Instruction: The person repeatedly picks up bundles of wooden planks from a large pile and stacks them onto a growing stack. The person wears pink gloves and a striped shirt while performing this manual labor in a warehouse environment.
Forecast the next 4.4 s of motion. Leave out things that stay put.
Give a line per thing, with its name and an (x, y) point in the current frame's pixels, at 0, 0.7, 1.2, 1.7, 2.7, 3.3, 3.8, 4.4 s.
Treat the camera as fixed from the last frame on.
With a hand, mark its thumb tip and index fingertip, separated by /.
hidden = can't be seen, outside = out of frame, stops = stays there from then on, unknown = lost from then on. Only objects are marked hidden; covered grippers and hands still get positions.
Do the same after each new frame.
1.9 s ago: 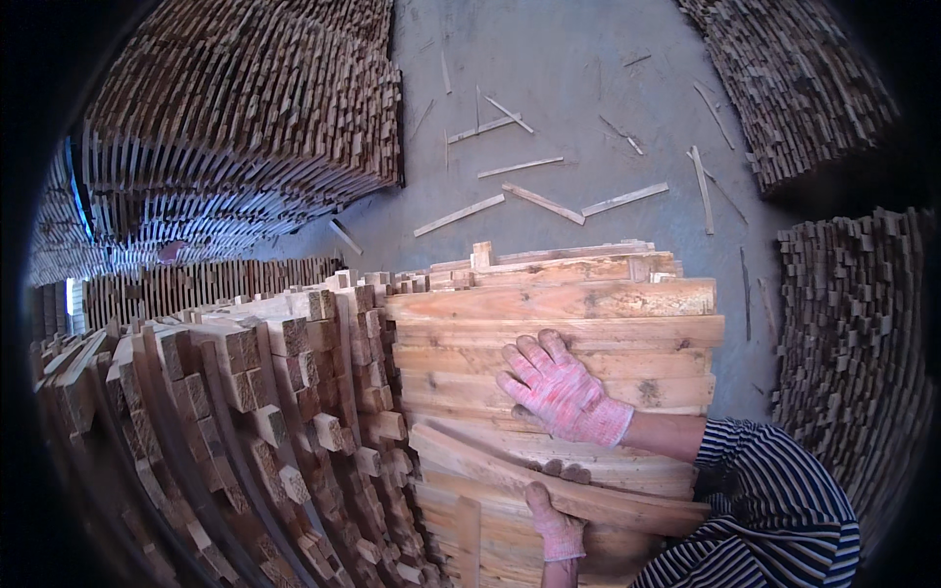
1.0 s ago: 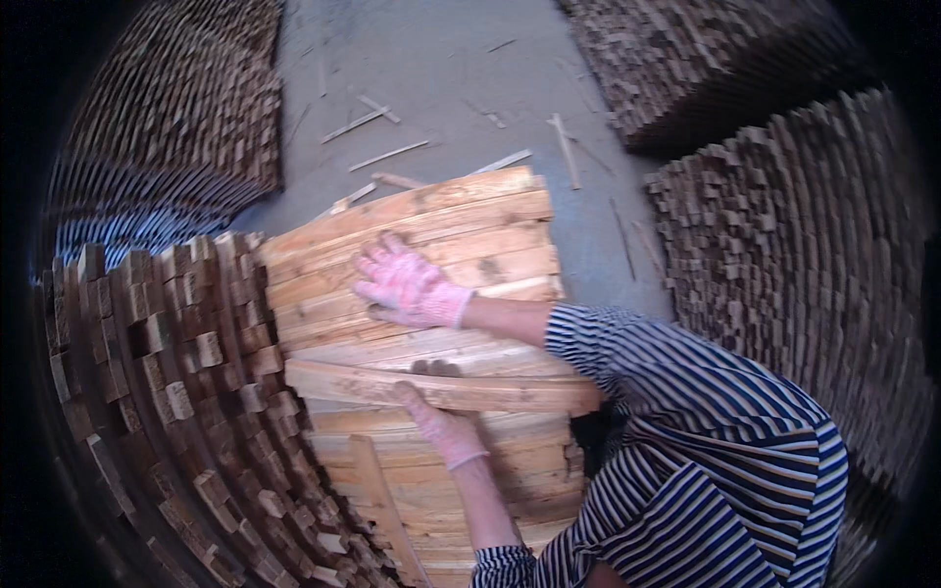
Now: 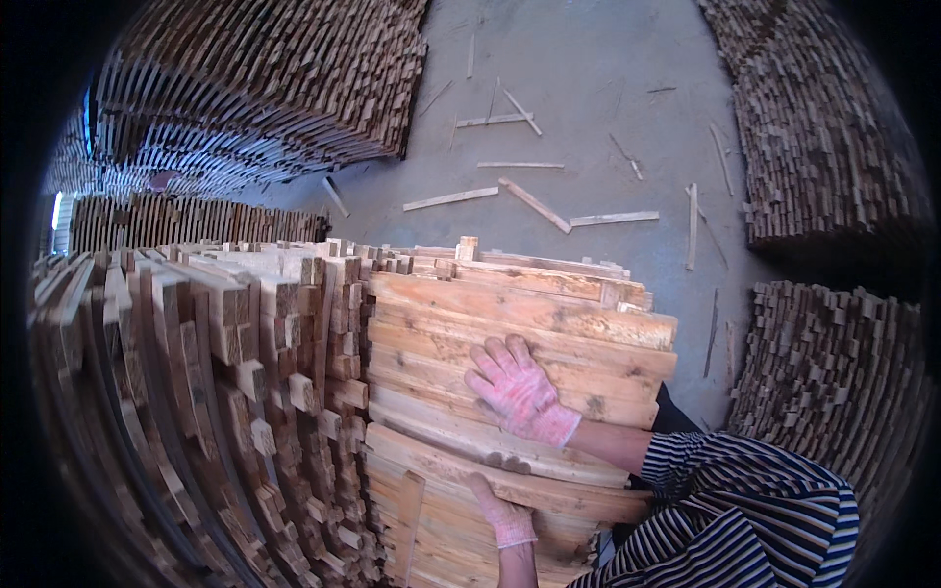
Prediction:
bundle of wooden planks: (504, 482) (501, 490) (498, 487) (509, 479) (512, 452) (490, 449) (495, 426) (489, 426)
left hand: (466, 478)/(494, 460) (463, 483)/(491, 468) (465, 480)/(486, 467) (464, 475)/(494, 458) (480, 451)/(501, 440) (456, 446)/(468, 414) (446, 550)/(430, 538) outside
right hand: (483, 404)/(478, 376) (492, 405)/(482, 384) (486, 410)/(476, 381) (488, 404)/(478, 376) (495, 379)/(484, 354) (488, 475)/(477, 430) (494, 439)/(465, 405) (493, 440)/(461, 409)

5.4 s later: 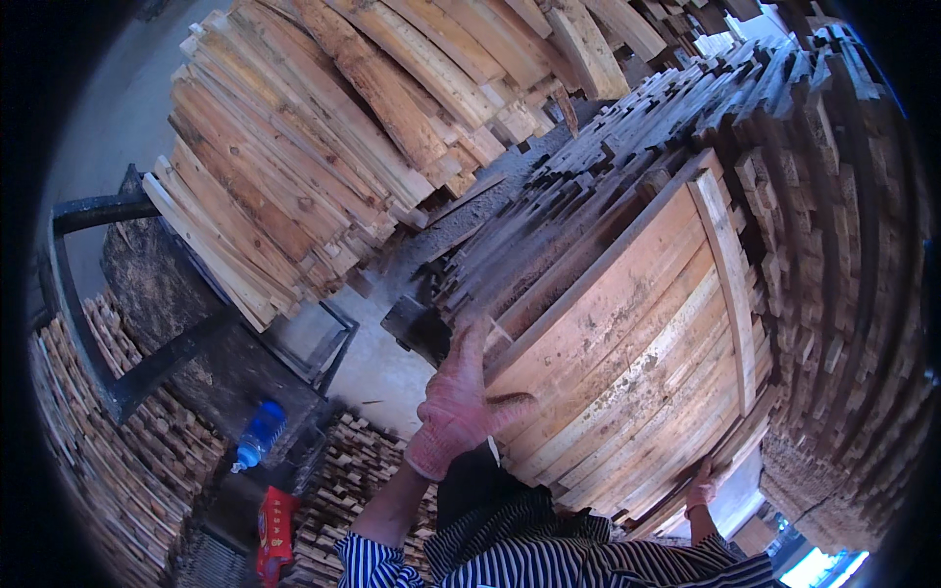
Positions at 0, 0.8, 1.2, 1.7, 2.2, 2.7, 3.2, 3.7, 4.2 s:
bundle of wooden planks: (706, 467) (710, 447) (707, 470) (688, 467) (673, 448) (662, 452) (672, 460) (729, 502) (723, 495)
left hand: (528, 405)/(478, 317) (499, 392)/(486, 289) (723, 459)/(714, 416) (736, 437)/(723, 431) (725, 427)/(713, 404) (727, 417)/(713, 386) (736, 431)/(722, 405) (759, 484)/(756, 460) (760, 473)/(744, 457)
right hand: (709, 457)/(732, 459) (697, 454)/(721, 454) (702, 475)/(718, 459) (708, 503)/(720, 492) (717, 452)/(727, 445) (719, 416)/(735, 405) (721, 420)/(737, 408) (715, 525)/(728, 509) (701, 521)/(719, 502)

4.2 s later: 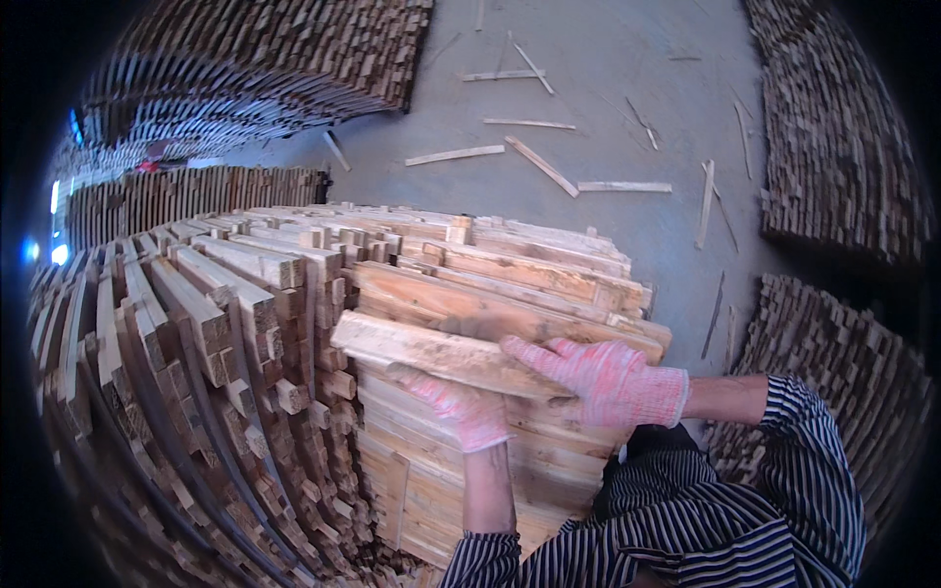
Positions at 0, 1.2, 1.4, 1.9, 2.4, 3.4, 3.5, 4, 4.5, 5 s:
bundle of wooden planks: (493, 367) (536, 273) (476, 335) hidden hidden hidden hidden hidden hidden hidden
left hand: (388, 371)/(421, 325) (479, 325)/(423, 312) (435, 392)/(391, 403) (469, 485)/(440, 491) (453, 576)/(466, 574) outside/(445, 573) outside/(443, 583) outside outside outside
right hand: (559, 418)/(514, 340) (471, 248)/(446, 217) (431, 323)/(394, 296) (430, 519)/(409, 517) (447, 572)/(431, 575) (457, 587)/(443, 576) outside/(450, 582) outside (474, 579)/(454, 578) outside/(471, 586)

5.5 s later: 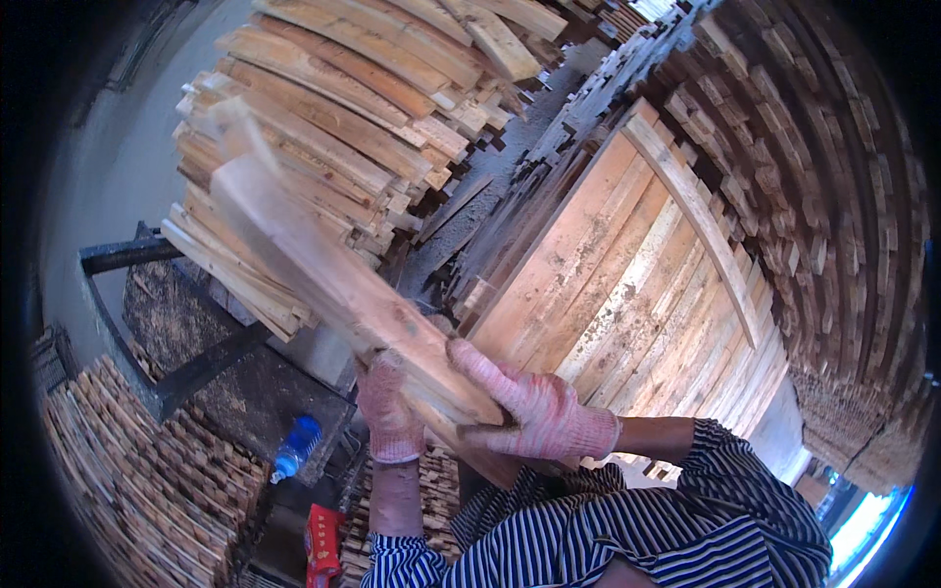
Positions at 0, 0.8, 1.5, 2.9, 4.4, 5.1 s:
bundle of wooden planks: (360, 309) (429, 248) (313, 197) (640, 135) (750, 449) (772, 437)
thin wooden slat: hidden (334, 424) (341, 437) (299, 363) hidden hidden
left hand: (372, 354)/(369, 323) (362, 430)/(350, 419) (383, 446)/(362, 440) (354, 417)/(324, 397) (781, 391)/(785, 370) (777, 407)/(775, 391)
right hand: (473, 445)/(458, 341) (523, 221)/(417, 213) (439, 232)/(346, 183) (663, 165)/(608, 129) (745, 457)/(751, 441) (760, 435)/(767, 424)

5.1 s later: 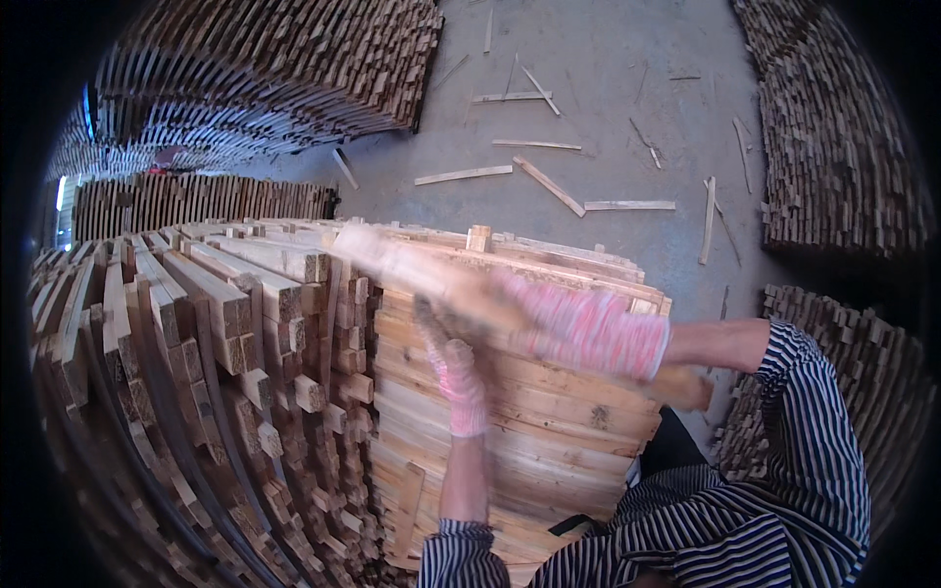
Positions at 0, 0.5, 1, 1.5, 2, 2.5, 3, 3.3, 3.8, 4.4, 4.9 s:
bundle of wooden planks: (507, 309) (500, 398) (500, 398) (500, 398) (500, 398) (507, 404) (499, 419) (507, 393) (507, 320) (509, 266) (523, 279)
left hand: (449, 327)/(438, 298) (458, 378)/(399, 384) (541, 284)/(518, 285) (539, 284)/(519, 286) (538, 288)/(519, 285) (436, 395)/(411, 400) (432, 407)/(443, 389) (425, 371)/(442, 338) (477, 305)/(432, 298) (527, 341)/(470, 324) (531, 341)/(474, 323)
right hand: (526, 335)/(500, 287) (470, 263)/(435, 258) (437, 263)/(408, 253) (458, 277)/(429, 260) (450, 269)/(425, 252) (471, 331)/(458, 278) (506, 401)/(496, 373) (543, 419)/(508, 361) (535, 320)/(507, 262) (503, 261)/(503, 229) (505, 279)/(509, 248)

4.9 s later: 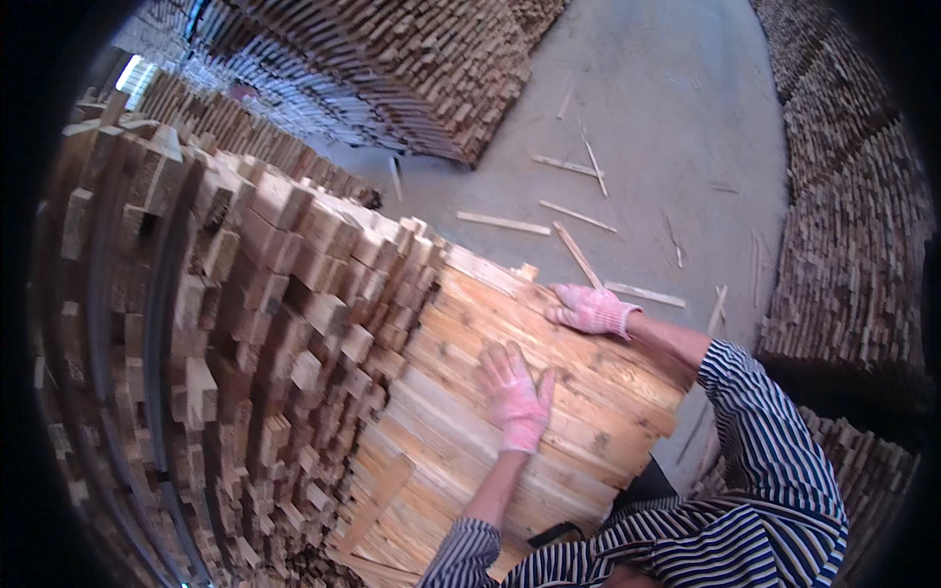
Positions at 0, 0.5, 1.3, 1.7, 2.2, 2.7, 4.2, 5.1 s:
flat wooden slat: (373, 504) (373, 504) (373, 504) (362, 534) (393, 544) (367, 519) (357, 546) (357, 546)
bundle of wooden planks: (566, 312) (556, 291) (520, 380) hidden hidden hidden hidden hidden
thin wooden slat: (382, 572) (382, 572) outside outside outside (361, 546) stops
left hand: (551, 370)/(505, 342) (556, 365)/(512, 338) (404, 559)/(389, 582) (387, 581)/(396, 571) (382, 565)/(383, 540) outside outside outside
right hand: (545, 311)/(550, 290) (518, 294)/(530, 267) (416, 503)/(382, 489) (387, 526)/(369, 519) (420, 568)/(389, 549) (372, 519)/(354, 520) outside outside

